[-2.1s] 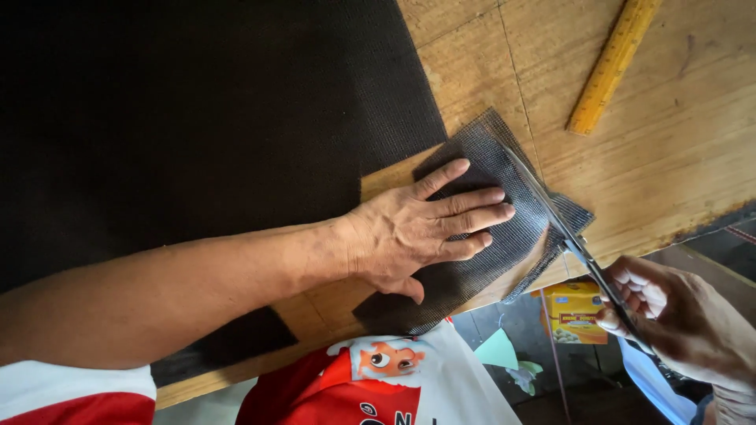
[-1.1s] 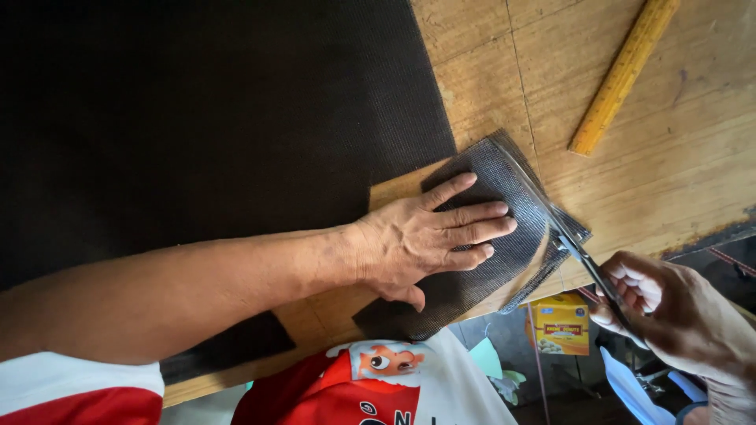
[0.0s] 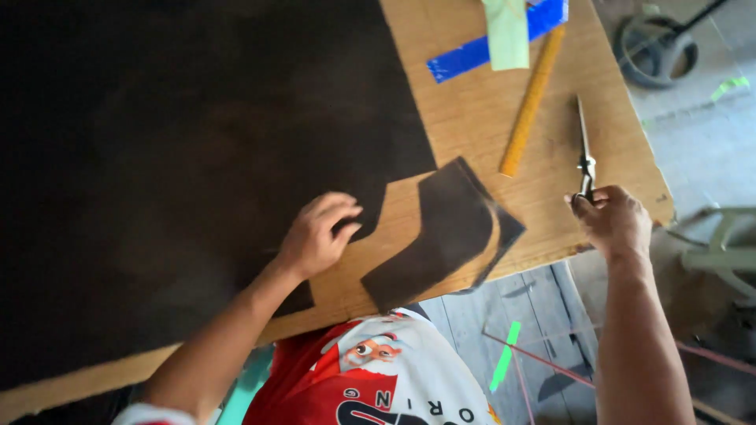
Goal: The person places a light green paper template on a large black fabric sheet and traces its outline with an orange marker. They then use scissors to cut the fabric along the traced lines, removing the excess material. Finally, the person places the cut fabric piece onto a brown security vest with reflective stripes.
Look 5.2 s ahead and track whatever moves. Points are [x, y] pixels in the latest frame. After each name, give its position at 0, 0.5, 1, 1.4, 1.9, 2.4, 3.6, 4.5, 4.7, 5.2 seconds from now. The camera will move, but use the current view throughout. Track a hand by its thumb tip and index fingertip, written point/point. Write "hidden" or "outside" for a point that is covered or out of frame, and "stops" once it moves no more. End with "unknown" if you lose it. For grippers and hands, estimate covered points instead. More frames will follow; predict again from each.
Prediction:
large metal scissors: [587, 169] [581, 154] stops
curved black mesh piece: [446, 236] [446, 236] [446, 236] [446, 236] [450, 239] [473, 248] [440, 235] [413, 231] [412, 211] [529, 283]
thin black mesh offcut: [509, 230] [509, 230] [517, 276] hidden hidden hidden hidden hidden hidden hidden
left hand: [355, 223]/[357, 212] [335, 288]/[338, 280] [367, 295]/[370, 288] [396, 304]/[394, 271] [412, 308]/[413, 290] [426, 215]/[426, 207] [400, 207]/[393, 199] [384, 191]/[399, 184] [380, 163]/[385, 160] [619, 294]/[625, 305]
right hand: [568, 197]/[590, 200] [516, 206]/[526, 184] [549, 258]/[551, 265] [479, 351]/[487, 347] [421, 311]/[415, 304] [470, 316]/[467, 317] [489, 286]/[494, 280] [443, 302]/[445, 305] [443, 290]/[449, 291] [559, 405]/[600, 332]

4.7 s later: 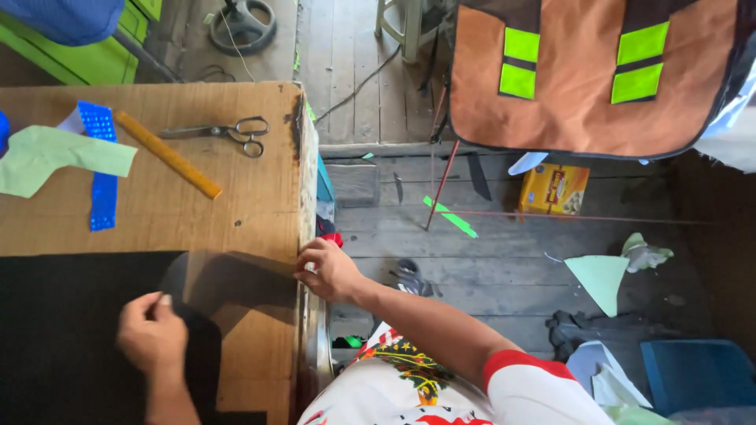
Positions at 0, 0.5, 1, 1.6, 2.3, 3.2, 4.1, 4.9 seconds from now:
curved black mesh piece: [224, 281] [256, 216] [527, 35] outside [671, 5] [662, 10] [659, 9] [627, 14]
left hand: [161, 300]/[157, 295] [237, 172]/[251, 169] outside outside outside outside outside outside
right hand: [294, 276]/[298, 271] [343, 230]/[318, 176] [530, 139]/[525, 130] [627, 96]/[633, 71] [634, 105]/[665, 84] [627, 107]/[651, 116] [626, 106]/[648, 117] [620, 136]/[621, 132]

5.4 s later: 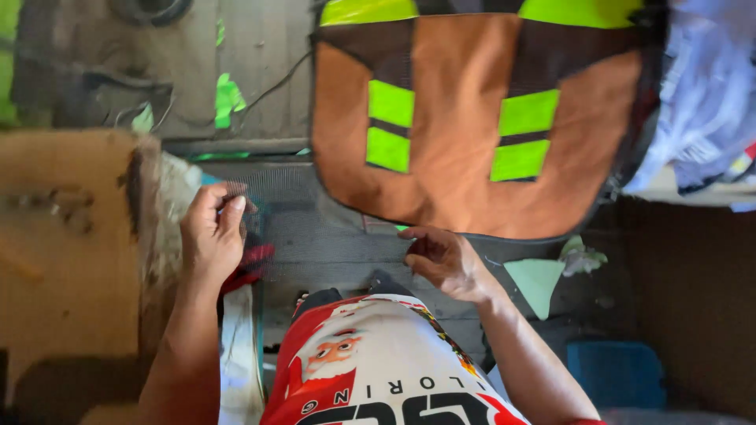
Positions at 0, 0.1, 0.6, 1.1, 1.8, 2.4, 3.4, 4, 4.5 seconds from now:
curved black mesh piece: [313, 198] [281, 251] [197, 384] outside outside [12, 401] outside outside outside
curved black mesh piece: hidden hidden [163, 295] [163, 295] [163, 295] [161, 293] [117, 253] [116, 261] [116, 261]
left hand: [240, 197]/[240, 193] [202, 233]/[203, 227] [112, 395]/[106, 385] outside outside [2, 424]/outside outside outside outside
right hand: [407, 261]/[403, 240] [380, 269]/[371, 252] [277, 351]/[274, 349] outside outside [71, 389]/[74, 336] outside outside [5, 379]/outside

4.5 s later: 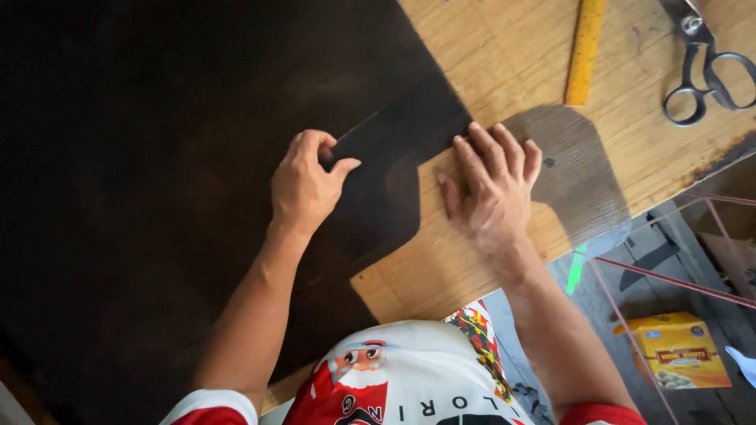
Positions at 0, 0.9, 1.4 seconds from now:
curved black mesh piece: [387, 159] [365, 183] [372, 184]
left hand: [357, 163]/[330, 146] [334, 168]/[326, 163] [332, 170]/[330, 162]
right hand: [440, 178]/[456, 138] [377, 292]/[371, 274] [369, 307]/[371, 277]

